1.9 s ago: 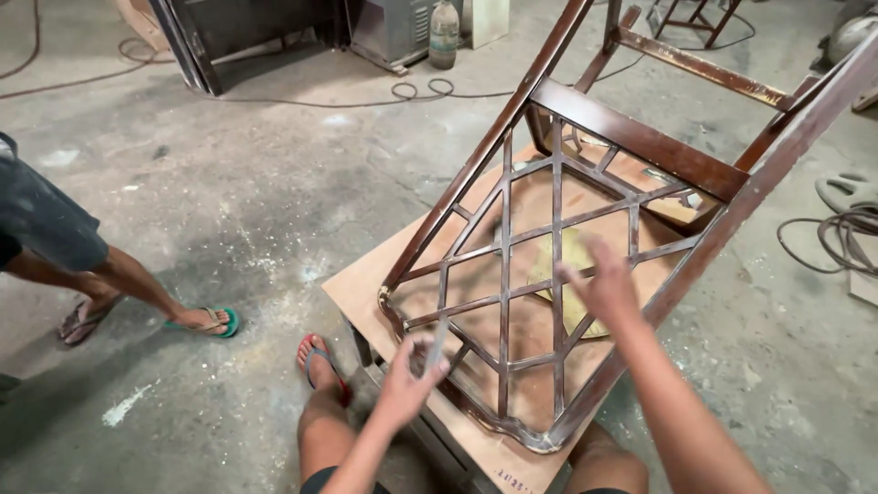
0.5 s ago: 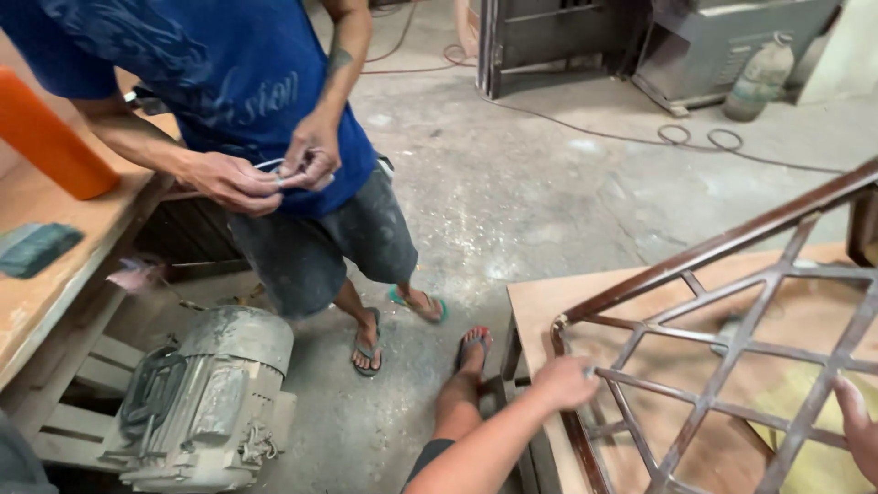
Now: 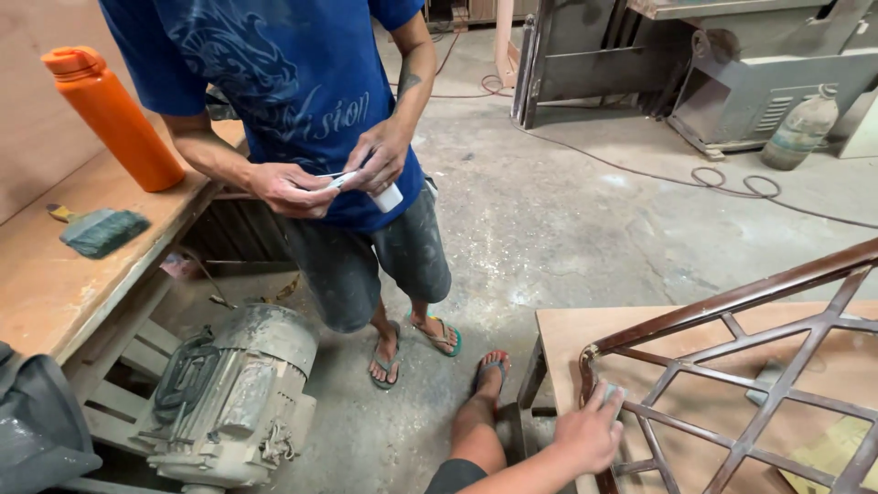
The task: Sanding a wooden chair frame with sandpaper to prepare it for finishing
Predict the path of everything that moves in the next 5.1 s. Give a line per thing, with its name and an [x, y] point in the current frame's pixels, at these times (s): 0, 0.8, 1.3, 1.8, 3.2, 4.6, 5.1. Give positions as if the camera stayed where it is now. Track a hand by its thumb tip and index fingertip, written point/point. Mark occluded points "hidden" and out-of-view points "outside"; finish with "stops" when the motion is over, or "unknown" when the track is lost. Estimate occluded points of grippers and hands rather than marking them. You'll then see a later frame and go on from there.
folded gray-blue sandpaper: [609, 394] [599, 384] [614, 406] [603, 383] [557, 378] [613, 406] [606, 404]
left hand: [623, 421]/[620, 387] [608, 400]/[606, 369] [615, 422]/[615, 400] [603, 406]/[602, 376] [565, 379]/[550, 382] [563, 353]/[535, 337] [563, 356]/[538, 337]

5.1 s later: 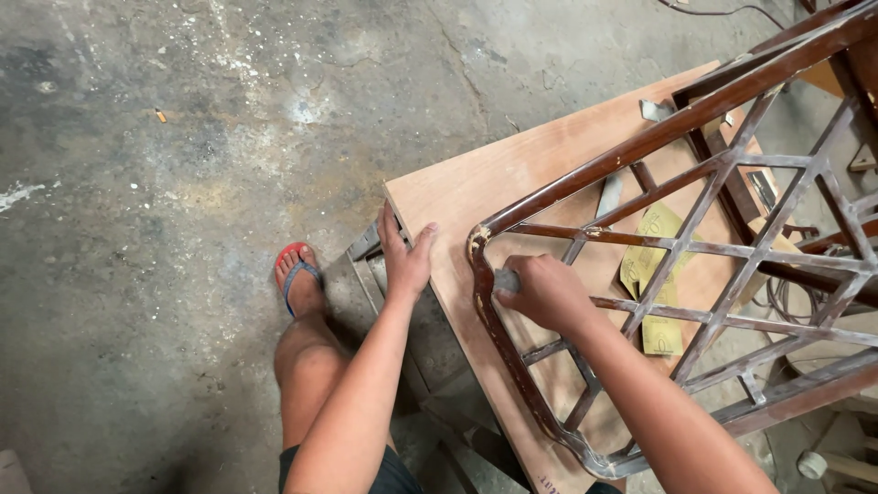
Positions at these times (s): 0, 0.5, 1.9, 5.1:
folded gray-blue sandpaper: [506, 281] [508, 278] [510, 278] outside
right hand: [500, 298]/[510, 282] [500, 293]/[511, 285] [502, 291]/[511, 288] outside

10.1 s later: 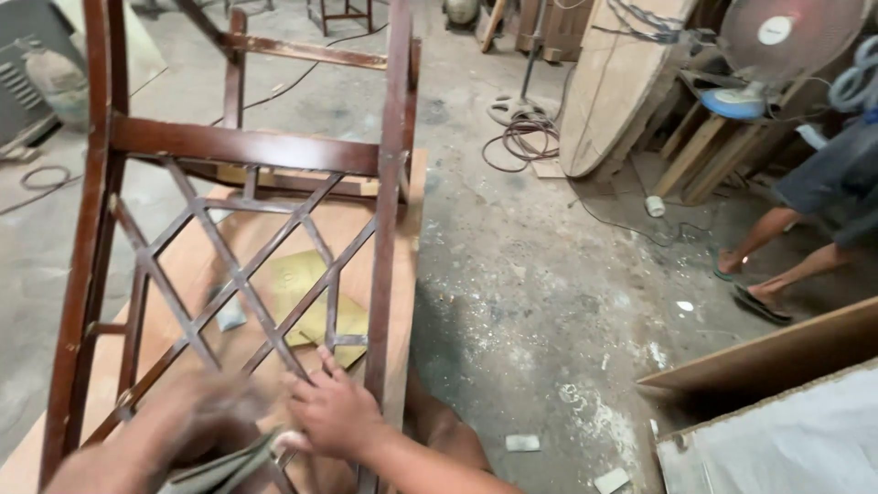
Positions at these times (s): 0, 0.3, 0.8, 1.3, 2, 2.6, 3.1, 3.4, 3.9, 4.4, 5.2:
folded gray-blue sandpaper: hidden hidden outside outside outside outside outside outside outside outside [166, 470]
left hand: [223, 452]/[242, 375] outside/[138, 486] outside outside outside outside outside outside outside outside outside
right hand: [276, 444]/[292, 406] [284, 454]/[288, 413] [282, 455]/[287, 417] [281, 454]/[297, 424] [301, 432]/[312, 403] [281, 458]/[296, 426] [271, 456]/[291, 422] [275, 461]/[292, 421] [276, 456]/[292, 421] [274, 486]/[243, 427] [195, 481]/[159, 478]

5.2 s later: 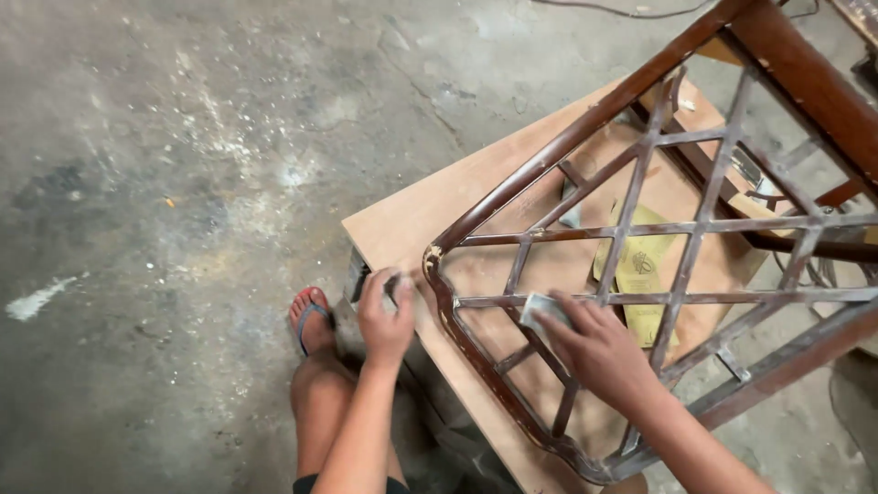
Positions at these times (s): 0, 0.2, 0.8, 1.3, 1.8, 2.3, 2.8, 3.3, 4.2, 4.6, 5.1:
folded gray-blue sandpaper: [540, 310] [488, 311] [465, 295] [463, 294] [466, 298] [471, 295] [475, 294] [467, 292] stops
left hand: [403, 280]/[399, 272] [440, 262]/[416, 235] [445, 263]/[429, 238] [444, 261]/[429, 238] [444, 262]/[428, 239] stops
right hand: [551, 338]/[536, 312] [522, 337]/[486, 315] [479, 314]/[465, 302] [479, 313]/[464, 303] [483, 320]/[466, 307] [518, 306]/[519, 303] [470, 306]/[489, 291] [454, 302]/[479, 299] [455, 295]/[473, 294] [457, 296]/[474, 294] [454, 302]/[479, 293]

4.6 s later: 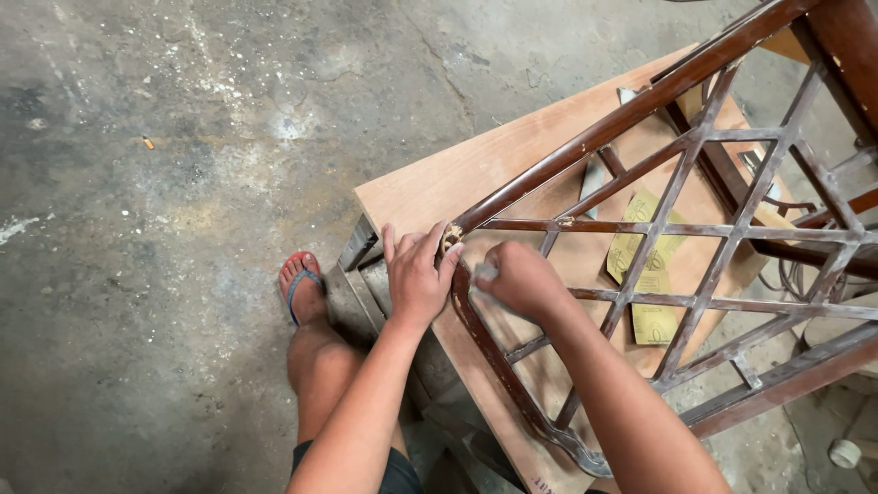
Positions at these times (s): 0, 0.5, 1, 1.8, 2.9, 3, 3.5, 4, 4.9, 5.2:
folded gray-blue sandpaper: [484, 273] [484, 276] [484, 284] [482, 288] [609, 386] [612, 410] outside [608, 404] [504, 293] [502, 292]
left hand: [462, 248]/[446, 223] [462, 246]/[446, 223] [464, 248]/[447, 221] [465, 248]/[447, 223] [514, 319]/[494, 268] [527, 340]/[492, 276] outside/[603, 488] [478, 352]/[446, 321] [481, 294]/[438, 287] [476, 292]/[440, 286]
right hand: [476, 282]/[492, 281] [471, 287]/[496, 279] [477, 298]/[497, 292] [477, 301]/[494, 291] [588, 402]/[622, 404] [592, 421]/[617, 430] [597, 461]/[585, 446] [580, 417]/[600, 402] [490, 288]/[510, 287] [488, 288]/[509, 286]

